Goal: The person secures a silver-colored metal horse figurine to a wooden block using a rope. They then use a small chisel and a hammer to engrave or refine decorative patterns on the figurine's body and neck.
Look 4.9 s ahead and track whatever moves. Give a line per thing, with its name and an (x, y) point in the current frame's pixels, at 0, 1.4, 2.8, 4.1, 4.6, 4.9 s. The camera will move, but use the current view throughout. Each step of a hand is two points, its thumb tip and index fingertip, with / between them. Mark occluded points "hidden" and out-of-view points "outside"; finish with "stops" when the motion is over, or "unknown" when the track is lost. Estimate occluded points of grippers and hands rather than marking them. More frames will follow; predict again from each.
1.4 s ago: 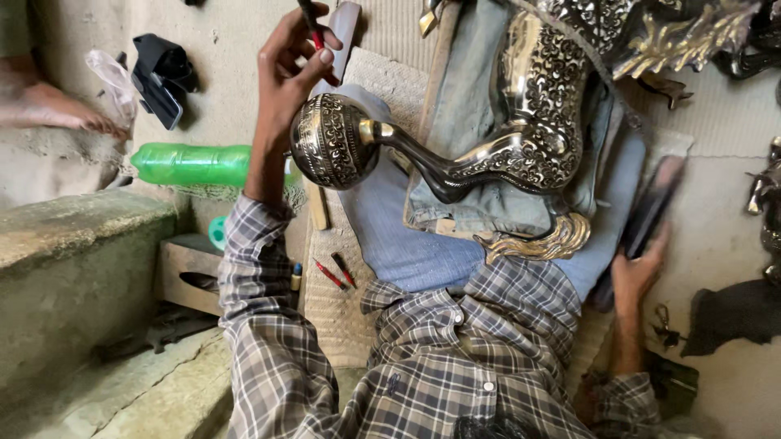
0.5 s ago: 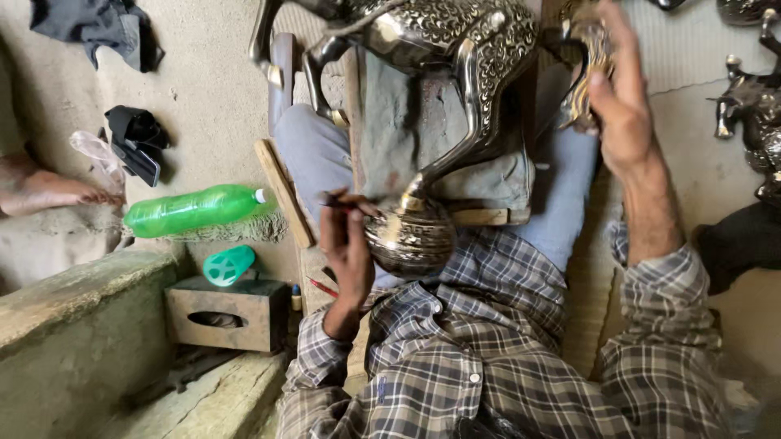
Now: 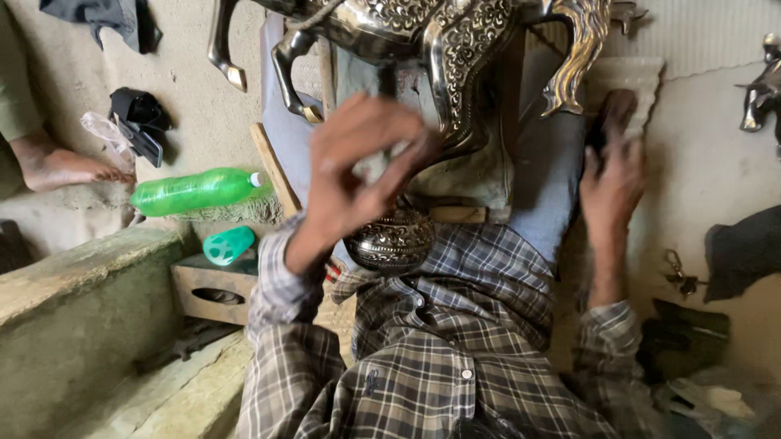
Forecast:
small chisel with red band: hidden (484, 111) (486, 123) (482, 135) (478, 135) (476, 139)
dark wooden mallet stick: (610, 134) (708, 91) (648, 120) (657, 125) (604, 134) (683, 122)
left hand: (415, 141)/(423, 125) (472, 129)/(492, 73) (459, 133)/(500, 88) (450, 142)/(499, 102) (445, 142)/(492, 109) (450, 147)/(497, 108)
right hand: (593, 142)/(616, 104) (656, 167)/(655, 118) (642, 186)/(657, 134) (645, 189)/(662, 125) (644, 193)/(656, 119) (639, 193)/(649, 133)

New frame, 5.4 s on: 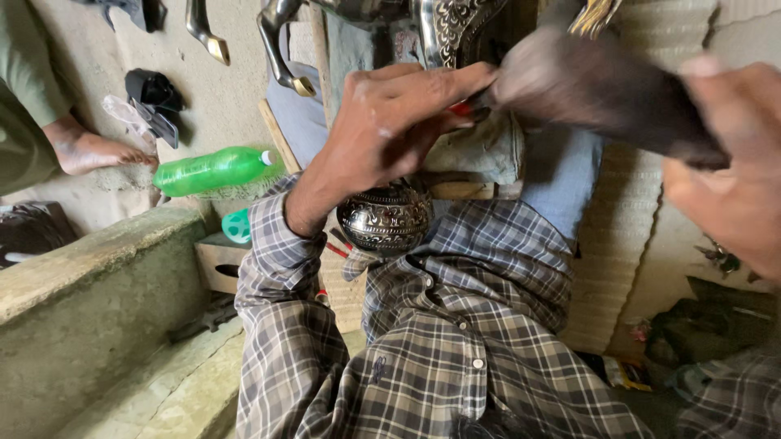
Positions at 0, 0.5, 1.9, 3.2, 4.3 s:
small chisel with red band: (467, 105) (467, 101) (455, 102) (446, 105) (437, 116)
dark wooden mallet stick: (610, 98) (701, 79) (669, 65) (604, 60) (609, 47)
left hand: (442, 112)/(483, 70) (445, 113)/(480, 64) (446, 116)/(462, 65) (425, 120)/(450, 72) (417, 124)/(433, 87)
right hand: (663, 160)/(678, 117) (661, 157)/(691, 85) (678, 139)/(668, 62) (653, 125)/(651, 51) (642, 122)/(651, 13)

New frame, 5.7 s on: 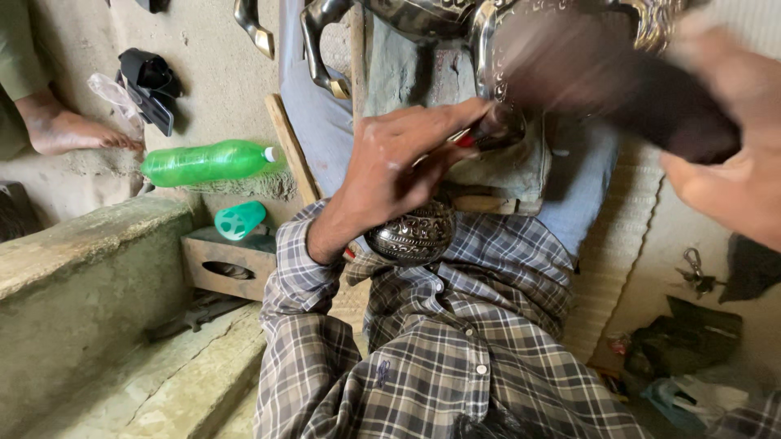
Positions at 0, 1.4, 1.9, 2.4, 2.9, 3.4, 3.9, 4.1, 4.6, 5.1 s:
small chisel with red band: (471, 137) (446, 149) (448, 146) (441, 155) (432, 161) (431, 165) (428, 163) (426, 162) (429, 163) (380, 149)
dark wooden mallet stick: (616, 85) (564, 114) (602, 83) (553, 110) (543, 129) (686, 97) (544, 149) (547, 136) (573, 125) (669, 139)
left hand: (451, 146)/(484, 102) (433, 156)/(455, 114) (430, 160)/(454, 115) (429, 165)/(451, 122) (423, 166)/(441, 133) (430, 167)/(438, 145) (415, 172)/(428, 152) (421, 170)/(428, 141) (417, 175)/(428, 144) (406, 157)/(397, 119)
right hand: (666, 152)/(657, 62) (642, 166)/(606, 87) (645, 159)/(602, 84) (644, 160)/(583, 91) (637, 168)/(620, 84) (639, 166)/(641, 91) (635, 179)/(593, 129) (646, 175)/(592, 114) (629, 187)/(600, 114) (637, 197)/(677, 134)

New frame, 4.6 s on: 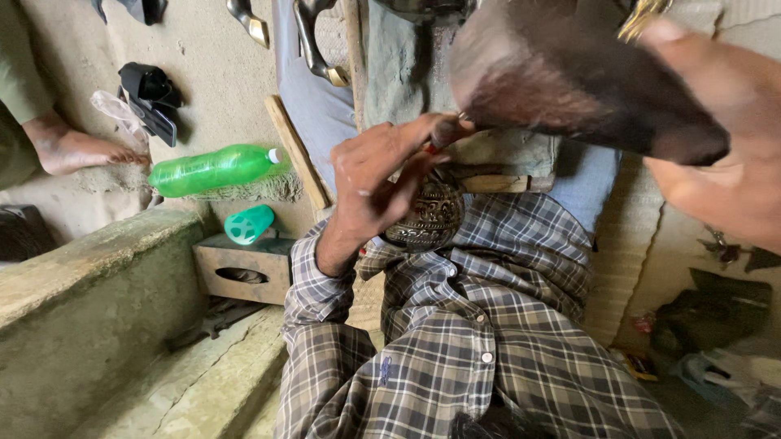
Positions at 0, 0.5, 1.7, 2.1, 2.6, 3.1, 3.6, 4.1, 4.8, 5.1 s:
small chisel with red band: (436, 143) (385, 130) (473, 140) (464, 135) (464, 136) (455, 142) (389, 62) outside outside outside
dark wooden mallet stick: (586, 88) (692, 93) (666, 110) outside (650, 116) (773, 75) outside (763, 99) outside outside
left hand: (425, 157)/(434, 122) (412, 136)/(400, 96) (447, 145)/(484, 111) (456, 151)/(480, 109) (457, 150)/(477, 110) (442, 153)/(467, 122) (409, 83)/(411, 51) outside outside outside
right hand: (651, 149)/(615, 72) (659, 160)/(700, 85) (685, 188)/(683, 146) (709, 152)/(727, 141) (696, 156)/(697, 154) (717, 161)/(708, 153) (710, 150)/(738, 140) (631, 140)/(701, 90) (776, 19)/outside outside

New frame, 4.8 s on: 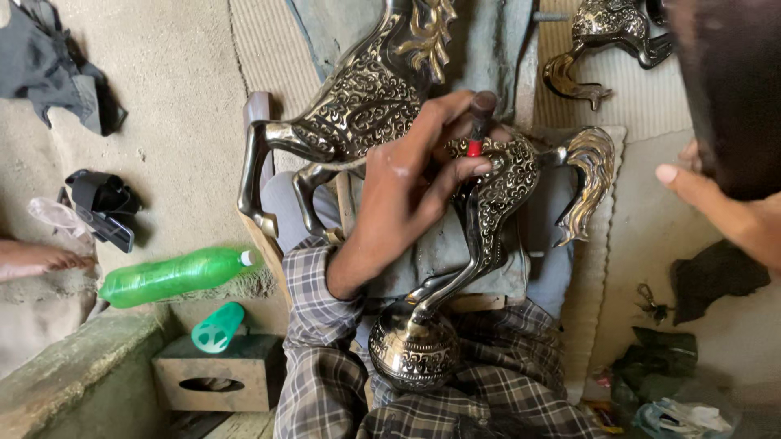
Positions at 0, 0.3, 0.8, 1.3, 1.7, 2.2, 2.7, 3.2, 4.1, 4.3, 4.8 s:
small chisel with red band: (476, 140) (473, 139) (476, 149) (474, 150) (475, 166) (478, 163) (481, 165) (481, 175) (484, 185) (484, 180) (467, 167)
dark wooden mallet stick: (732, 91) (730, 64) (646, 59) (609, 110) (600, 122) (674, 80) (661, 82) (617, 136) (626, 136) (625, 135) (622, 127)
left hand: (486, 158)/(474, 91) (482, 162)/(466, 95) (471, 170)/(473, 111) (474, 173)/(468, 111) (475, 181)/(478, 124) (474, 180)/(481, 134) (473, 181)/(485, 131) (479, 195)/(491, 146) (477, 201)/(490, 159) (480, 197)/(494, 152) (476, 190)/(477, 139)
right hand: (666, 181)/(686, 166) (671, 153)/(675, 125) (697, 148)/(652, 101) (698, 149)/(645, 85) (686, 162)/(646, 93) (681, 169)/(655, 99) (685, 178)/(666, 108) (686, 194)/(669, 125) (672, 198)/(661, 128) (694, 182)/(651, 127) (684, 184)/(690, 100)

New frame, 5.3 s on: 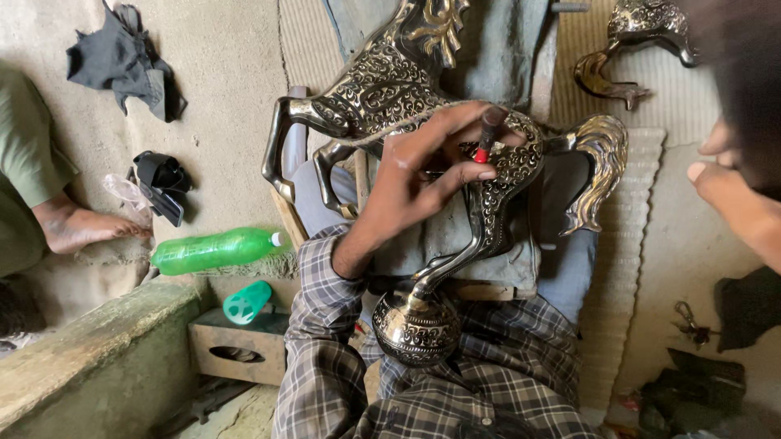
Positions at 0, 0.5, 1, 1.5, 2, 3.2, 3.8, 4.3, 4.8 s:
small chisel with red band: (484, 148) (492, 157) (491, 163) (494, 165) (488, 170) (483, 181) (480, 187) (481, 187) (482, 195)
dark wooden mallet stick: (744, 85) (671, 83) (625, 126) (685, 99) (631, 142) (628, 144) (625, 155) (678, 127) (629, 170)
left hand: (475, 168)/(485, 113) (485, 179)/(498, 121) (485, 184)/(498, 129) (489, 190)/(500, 133) (484, 188)/(492, 137) (482, 189)/(490, 144) (486, 197)/(494, 151) (485, 200)/(492, 158) (486, 205)/(497, 169)
right hand: (691, 169)/(714, 143) (684, 174)/(668, 91) (704, 219)/(684, 125) (708, 214)/(705, 118) (703, 211)/(693, 116) (701, 209)/(683, 122) (700, 215)/(678, 134) (704, 221)/(680, 144) (700, 231)/(668, 158)

